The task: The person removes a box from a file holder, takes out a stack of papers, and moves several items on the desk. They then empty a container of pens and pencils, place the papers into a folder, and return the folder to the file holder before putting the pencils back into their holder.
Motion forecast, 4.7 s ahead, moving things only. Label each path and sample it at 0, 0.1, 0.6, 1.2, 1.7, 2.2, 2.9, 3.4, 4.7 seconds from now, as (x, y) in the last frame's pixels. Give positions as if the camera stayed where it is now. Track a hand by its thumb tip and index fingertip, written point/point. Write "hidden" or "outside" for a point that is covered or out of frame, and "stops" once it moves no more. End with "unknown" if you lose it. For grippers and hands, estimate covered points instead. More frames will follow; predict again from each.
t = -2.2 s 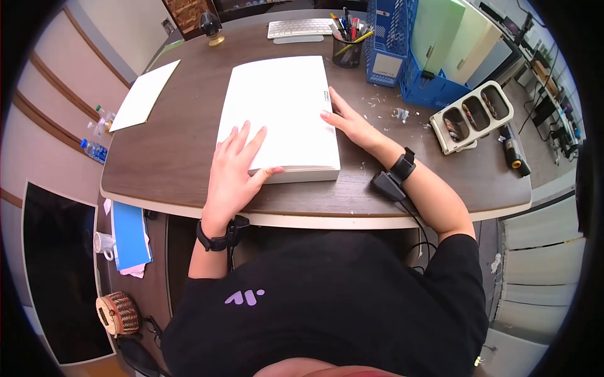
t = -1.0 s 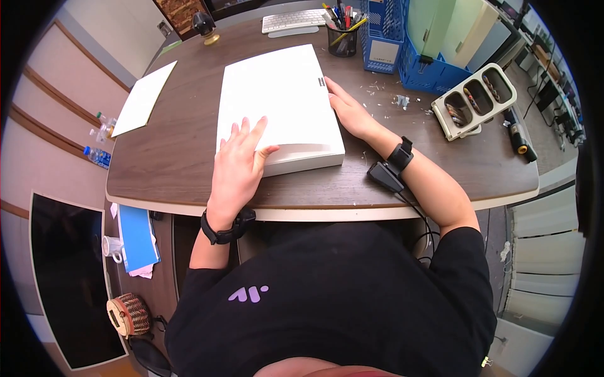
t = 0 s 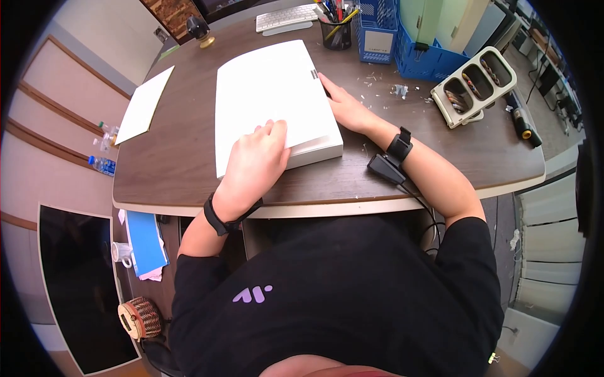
white box file: (277, 106) (277, 105) (266, 114) (274, 108) (280, 104) (275, 105) (256, 88) (317, 67) (317, 67)
thick stack of white papers: hidden hidden (262, 111) (262, 111) (268, 103) (191, 140) (172, 144) (164, 147) (164, 147)
light green box file: (422, 19) (422, 19) (422, 19) (422, 19) (422, 19) (422, 19) (422, 19) outside (243, 95)
left hand: (285, 143)/(282, 127) (281, 135)/(281, 124) (140, 148)/(119, 148) (225, 119)/(223, 135) (255, 109)/(259, 115) (160, 154)/(162, 151) (180, 168)/(176, 151) (182, 160)/(178, 139) (250, 151)/(235, 114)

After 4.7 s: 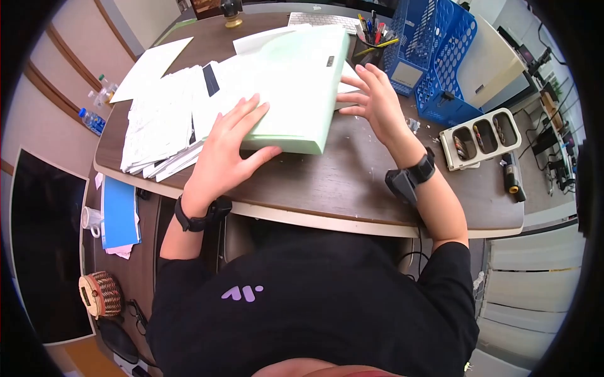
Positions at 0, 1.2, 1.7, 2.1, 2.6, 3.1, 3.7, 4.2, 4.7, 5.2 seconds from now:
light green box file: (288, 92) (304, 100) (303, 98) (304, 98) (297, 113) (292, 102) (288, 96) (232, 63) (207, 74) (207, 80)
stack of printed documents: hidden hidden hidden hidden (304, 114) (304, 114) (269, 100) (200, 80) (157, 106) (154, 122)
left hand: (272, 150)/(267, 107) (305, 155)/(302, 118) (302, 144)/(305, 118) (296, 136)/(306, 114) (264, 109)/(266, 104) (147, 136)/(118, 111) (234, 91)/(243, 97) (168, 81)/(174, 71) (137, 117)/(142, 110) (137, 137)/(136, 144)
right hand: (360, 67)/(363, 68) (354, 122)/(327, 131) (359, 119)/(327, 130) (361, 122)/(328, 131) (342, 148)/(323, 142) (348, 146)/(329, 137) (347, 159)/(334, 124) (300, 69)/(289, 64) (252, 44)/(251, 51) (255, 71)/(268, 78)

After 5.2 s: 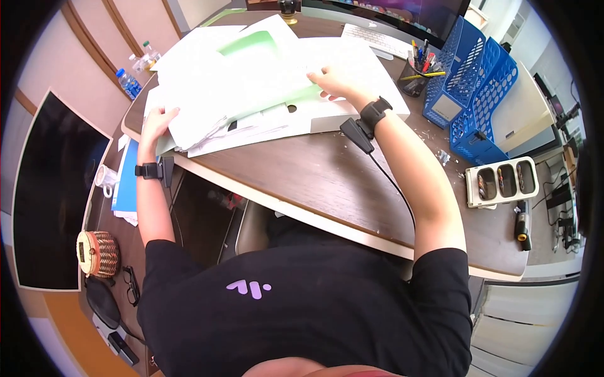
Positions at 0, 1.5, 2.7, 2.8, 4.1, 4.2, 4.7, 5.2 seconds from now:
light green box file: (257, 71) (293, 78) stops
stack of printed documents: (198, 99) (176, 111) stops
cream box file: (522, 115) hidden (248, 55) (243, 53) (244, 70) stops
blue-gray clipboard folder: (536, 144) (536, 144) (533, 128) (532, 128) (529, 126) (529, 125) (528, 118) hidden
left hand: (175, 110)/(172, 116) (337, 120)/(345, 102) (180, 79)/(188, 78) (176, 81)/(186, 81) (281, 170)/(292, 166) (288, 185)/(297, 178) (298, 184)/(304, 179) (298, 181)/(305, 178)

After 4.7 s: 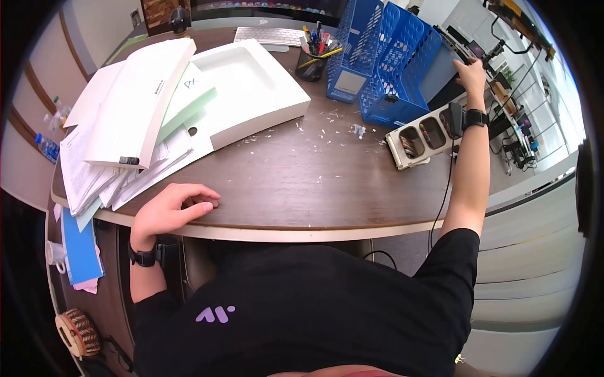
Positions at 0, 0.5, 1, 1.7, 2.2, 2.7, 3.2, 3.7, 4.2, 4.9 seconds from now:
blue-gray clipboard folder: (442, 68) (486, 23) (260, 76) (294, 92) stops
dark gray folder: (447, 94) (447, 94) (447, 94) (447, 94) (446, 76) (443, 72) (445, 61) outside (222, 83) (236, 87)
left hand: (210, 207)/(216, 199) (210, 204)/(217, 198) (205, 199)/(214, 196) (196, 191)/(206, 187) (195, 184)/(205, 181) (193, 182)/(204, 181) stops
right hand: (457, 61)/(466, 63) (532, 49)/(530, 56) (323, 18)/(321, 24) (467, 39)/(484, 40) (457, 58)/(467, 62) (457, 61)/(468, 57) (466, 56)/(475, 66) outside (272, 105)/(249, 85) (485, 69)/(502, 79)

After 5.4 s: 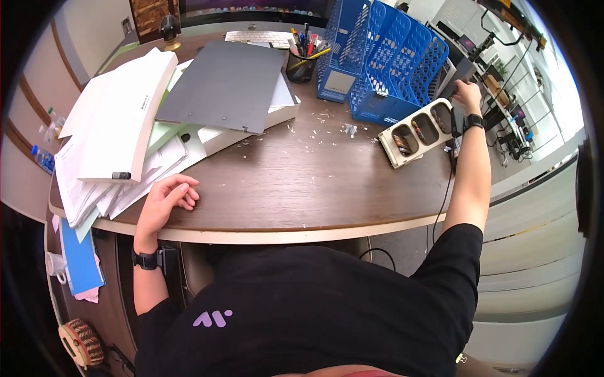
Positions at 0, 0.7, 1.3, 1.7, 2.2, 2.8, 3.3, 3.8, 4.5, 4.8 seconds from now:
black and white book: (459, 78) outside (266, 53) stops
Jil Sander magazine: (444, 77) (444, 77) (444, 77) (445, 81) (462, 64) (304, 39) (204, 75) stops
black mesh pen holder: (301, 66) (301, 66) (301, 66) (301, 66) (301, 66) (301, 66) (301, 66) (301, 66) (295, 67) (303, 42)
right hand: (458, 81)/(459, 86) outside (300, 46)/(303, 40) (445, 58)/(455, 62) (484, 63)/(484, 67) outside (283, 59)/(292, 54) (278, 79)/(284, 85) (293, 58)/(303, 57) (307, 48)/(315, 43)

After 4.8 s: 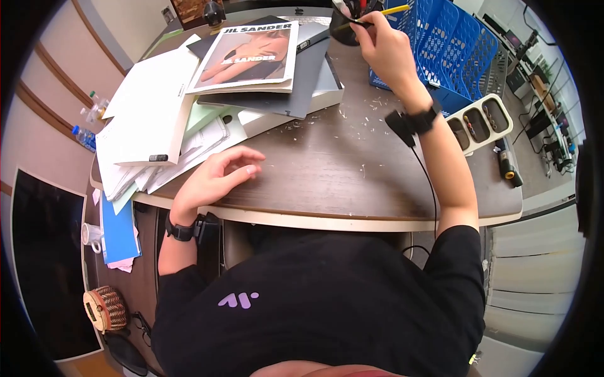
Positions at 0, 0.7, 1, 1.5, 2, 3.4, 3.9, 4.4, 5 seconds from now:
black mesh pen holder: (349, 24) (335, 145) (335, 141) (328, 134) (339, 149) (340, 156) stops
yellow pencil: (385, 12) (361, 135) (359, 131) (379, 102) hidden (385, 123) stops
black pencil: hidden (382, 97) (382, 97) (382, 97) (382, 97) (399, 100) (374, 96) (378, 87) (378, 87)
gray translucent pen: hidden (383, 119) (383, 119) (383, 119) (383, 119) hidden hidden (397, 108) (366, 94)
left hand: (254, 169)/(261, 158) (335, 162)/(344, 131) (338, 156)/(342, 131) (330, 143)/(337, 125) (342, 164)/(347, 136) (340, 165)/(349, 148) stops
right hand: (354, 30)/(362, 25) (392, 102)/(390, 94) (390, 104)/(386, 109) (399, 102)/(400, 104) (383, 108)/(376, 110) (435, 90)/(427, 93) (392, 103)/(390, 100) (424, 89)/(416, 98) (384, 108)/(378, 108)

